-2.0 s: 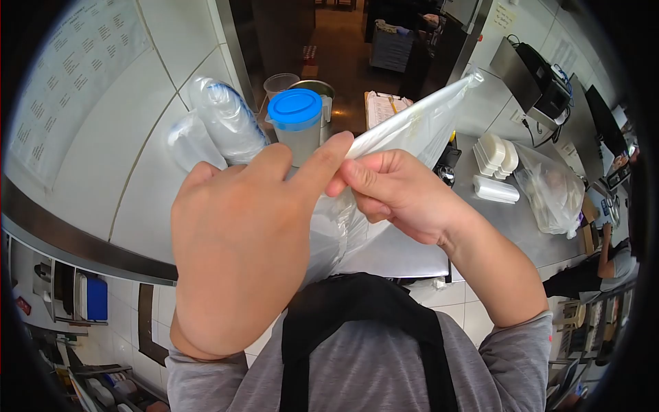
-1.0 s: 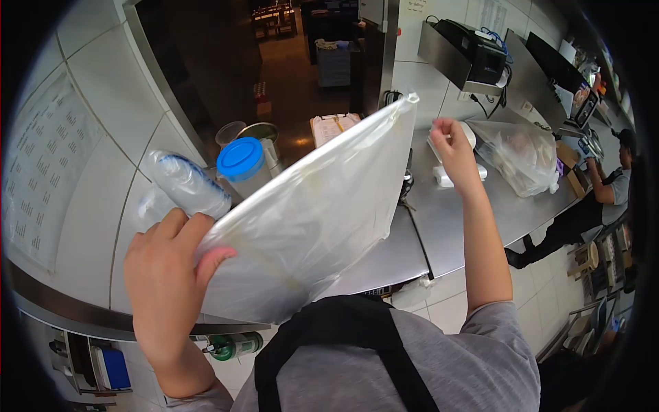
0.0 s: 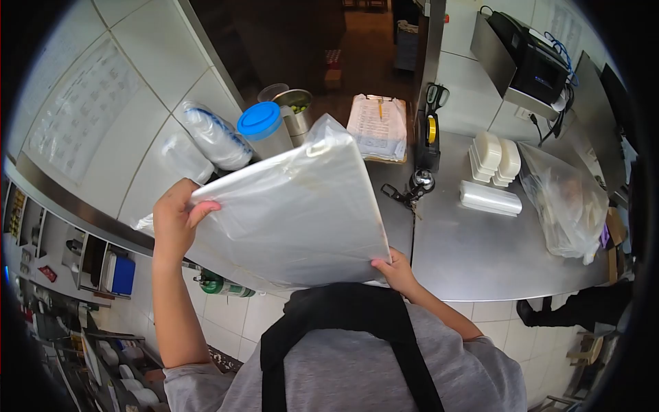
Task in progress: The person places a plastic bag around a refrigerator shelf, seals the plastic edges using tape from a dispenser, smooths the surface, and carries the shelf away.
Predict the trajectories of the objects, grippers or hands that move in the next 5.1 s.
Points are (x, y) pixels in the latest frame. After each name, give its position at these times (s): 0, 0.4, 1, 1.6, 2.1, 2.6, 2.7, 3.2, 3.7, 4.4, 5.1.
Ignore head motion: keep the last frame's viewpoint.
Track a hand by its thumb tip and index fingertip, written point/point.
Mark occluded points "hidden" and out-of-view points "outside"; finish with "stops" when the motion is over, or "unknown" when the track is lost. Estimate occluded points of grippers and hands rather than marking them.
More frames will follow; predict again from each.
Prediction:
white wire shelf wrapped in a plastic bag: (293, 225) (192, 301) (298, 268) (331, 259) (332, 239) (332, 234) (332, 234) (332, 234) (326, 236) (281, 197) (299, 222)
left hand: (217, 204)/(194, 198) (64, 242)/(63, 221) (210, 268)/(228, 269) (257, 269)/(264, 266) (286, 263)/(271, 243) (316, 209)/(306, 189) (327, 210)/(322, 189) (294, 172)/(275, 164) (279, 164)/(266, 162) (135, 70)/(149, 50) (285, 128)/(315, 78)
right hand: (370, 262)/(368, 254) (374, 332)/(381, 318) (343, 361)/(331, 355) (351, 342)/(337, 331) (347, 308)/(341, 290) (359, 230)/(368, 207) (348, 219)/(353, 198) (346, 201)/(347, 184) (400, 221)/(412, 211) (408, 265)/(410, 254) (389, 271)/(403, 254)

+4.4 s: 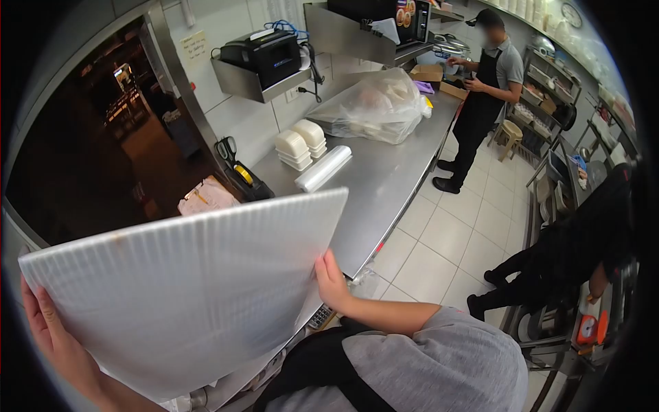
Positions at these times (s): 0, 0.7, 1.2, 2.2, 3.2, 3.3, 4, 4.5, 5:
white wire shelf wrapped in a plastic bag: (196, 304) (224, 310) (225, 317) (222, 288) (223, 300) (229, 304) (244, 327) (263, 333) (248, 331)
strip of clear tape: hidden hidden hidden (253, 185) (226, 206) (226, 209) (241, 210) (274, 219) (251, 207)
left hand: (37, 289)/(33, 269) (153, 245)/(144, 201) (165, 262)/(143, 253) (195, 235)/(170, 257) (204, 228)/(192, 220) (206, 227)/(198, 217) (250, 231)/(234, 237) (283, 239)/(260, 236) (252, 221)/(235, 200)
right hand: (317, 259)/(310, 253) (316, 278)/(309, 260) (295, 288)/(289, 283) (247, 182)/(253, 188) (239, 195)/(247, 215) (237, 197)/(245, 218) (239, 200)/(255, 225) (266, 220)/(306, 217) (251, 202)/(289, 225)

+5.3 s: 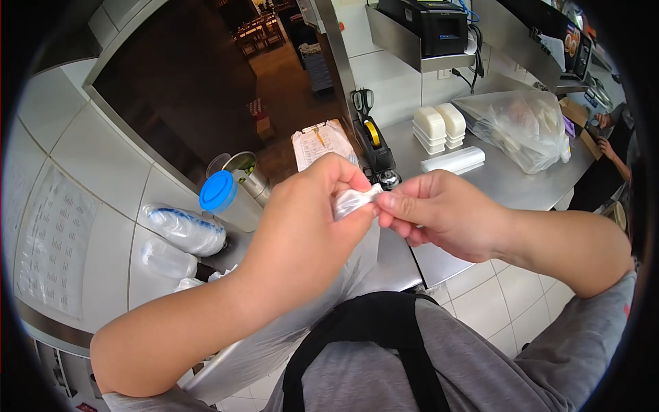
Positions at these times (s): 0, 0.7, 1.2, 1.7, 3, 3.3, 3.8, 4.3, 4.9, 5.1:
white wire shelf wrapped in a plastic bag: (304, 309) (314, 291) (301, 299) (330, 264) (349, 313) (351, 302) (346, 295) (346, 326) (267, 376) outside
strip of clear tape: (376, 192) (357, 193) hidden hidden hidden hidden hidden hidden hidden hidden
left hand: (366, 208)/(357, 196) (358, 218)/(350, 205) (346, 217)/(332, 195) (257, 318)/(248, 290) (331, 376)/(355, 374) (334, 364)/(352, 357) (303, 354)/(303, 338) (333, 370)/(338, 364) outside outside
right hand: (379, 199)/(381, 231) (355, 217)/(384, 207) (353, 258)/(344, 248) (387, 244)/(383, 241) (432, 329)/(440, 313) (424, 328)/(416, 324) (418, 308)/(408, 309) (434, 314)/(406, 286) (328, 295)/(322, 294) (257, 368)/(249, 362)

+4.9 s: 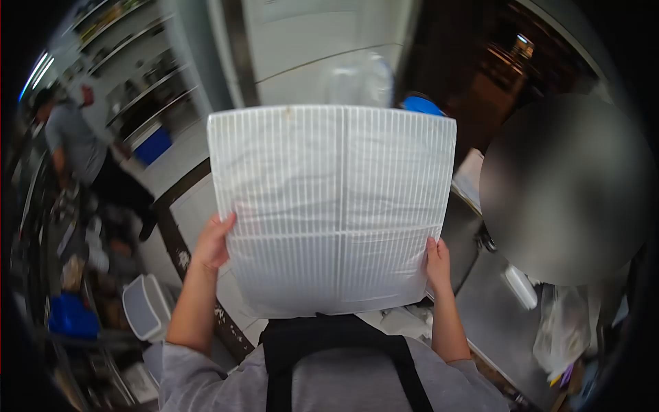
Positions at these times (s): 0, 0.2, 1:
white wire shelf wrapped in a plastic bag: (339, 227) (239, 210) (183, 248)
left hand: (231, 213)/(243, 209) (148, 205)/(162, 200) (176, 280)/(181, 291)
right hand: (430, 239)/(422, 235) (362, 213)/(353, 204) (176, 195)/(177, 202)

